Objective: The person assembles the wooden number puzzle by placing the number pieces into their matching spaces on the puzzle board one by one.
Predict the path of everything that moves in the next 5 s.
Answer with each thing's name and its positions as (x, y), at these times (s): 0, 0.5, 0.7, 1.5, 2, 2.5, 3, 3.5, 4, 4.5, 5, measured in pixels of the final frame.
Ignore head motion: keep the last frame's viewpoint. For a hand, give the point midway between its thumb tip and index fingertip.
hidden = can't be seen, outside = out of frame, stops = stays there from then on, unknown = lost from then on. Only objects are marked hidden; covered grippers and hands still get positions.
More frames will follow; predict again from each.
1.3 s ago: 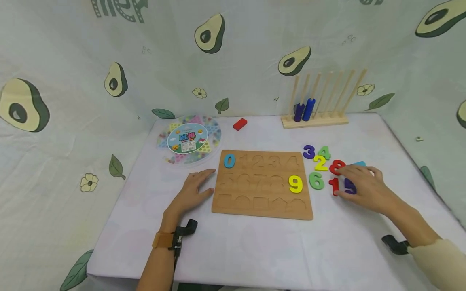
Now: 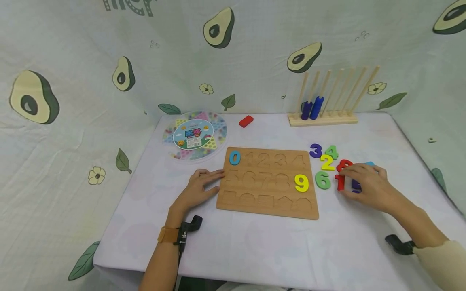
red number 1 piece: (341, 183) (333, 175) (330, 175) (317, 170) (309, 168) (299, 166) (292, 165) (285, 164) (277, 163) (267, 162) (260, 162)
right hand: (346, 186) (338, 179) (334, 178) (321, 174) (312, 172) (303, 170) (296, 168) (288, 168) (279, 167) (268, 165) (261, 166)

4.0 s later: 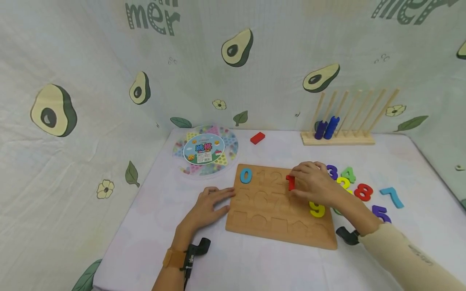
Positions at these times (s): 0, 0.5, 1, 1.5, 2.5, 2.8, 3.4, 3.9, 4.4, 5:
red number 1 piece: (291, 183) (280, 181) (273, 181) (268, 179) (261, 178) stops
right hand: (293, 187) (282, 184) (274, 184) (269, 182) (262, 181) (262, 180) (282, 179) (311, 182) (331, 184) (346, 185)

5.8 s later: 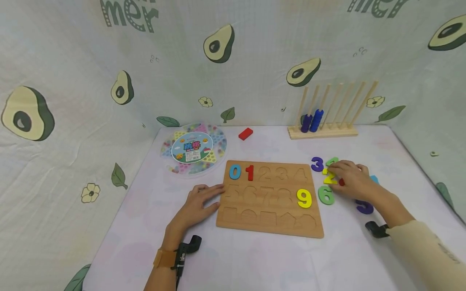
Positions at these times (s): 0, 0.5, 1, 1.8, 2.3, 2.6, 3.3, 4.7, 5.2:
yellow number 2 piece: (330, 175) (330, 176) (331, 176) (321, 174) (312, 173) (307, 173) (300, 173) (279, 173) (272, 174)
right hand: (332, 179) (333, 181) (333, 181) (325, 179) (315, 178) (310, 178) (301, 179) (280, 178) (274, 177)

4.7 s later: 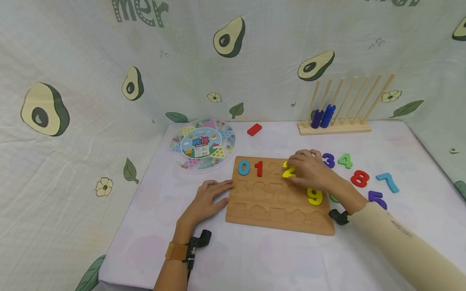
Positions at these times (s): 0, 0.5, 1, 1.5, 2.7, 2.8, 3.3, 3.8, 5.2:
yellow number 2 piece: (289, 170) (282, 170) (277, 169) stops
right hand: (290, 175) (283, 174) (278, 173) (275, 173) (304, 178) (307, 178) (320, 173) (329, 166) (333, 161)

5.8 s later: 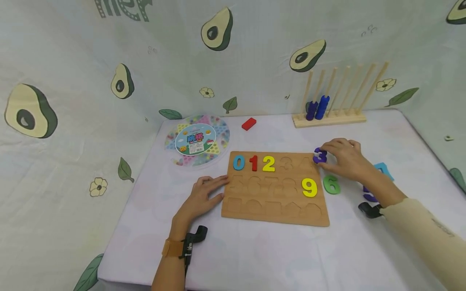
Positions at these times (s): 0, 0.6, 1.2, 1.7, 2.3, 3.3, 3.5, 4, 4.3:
purple number 3 piece: (320, 156) (314, 158) (306, 159) (300, 160) (294, 162) (288, 164) stops
right hand: (324, 159) (317, 161) (309, 162) (302, 164) (297, 165) (291, 167) stops

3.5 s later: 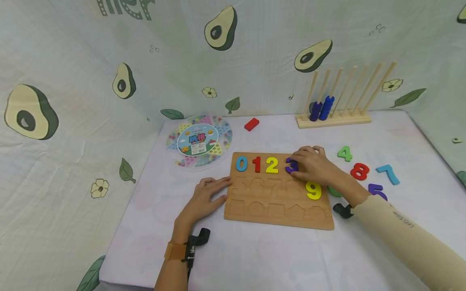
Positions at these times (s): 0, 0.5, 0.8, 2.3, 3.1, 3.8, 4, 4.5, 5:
right hand: (294, 168) (292, 169) (292, 169) (296, 163) (326, 156) (339, 154) (341, 154) (346, 152) (349, 154)

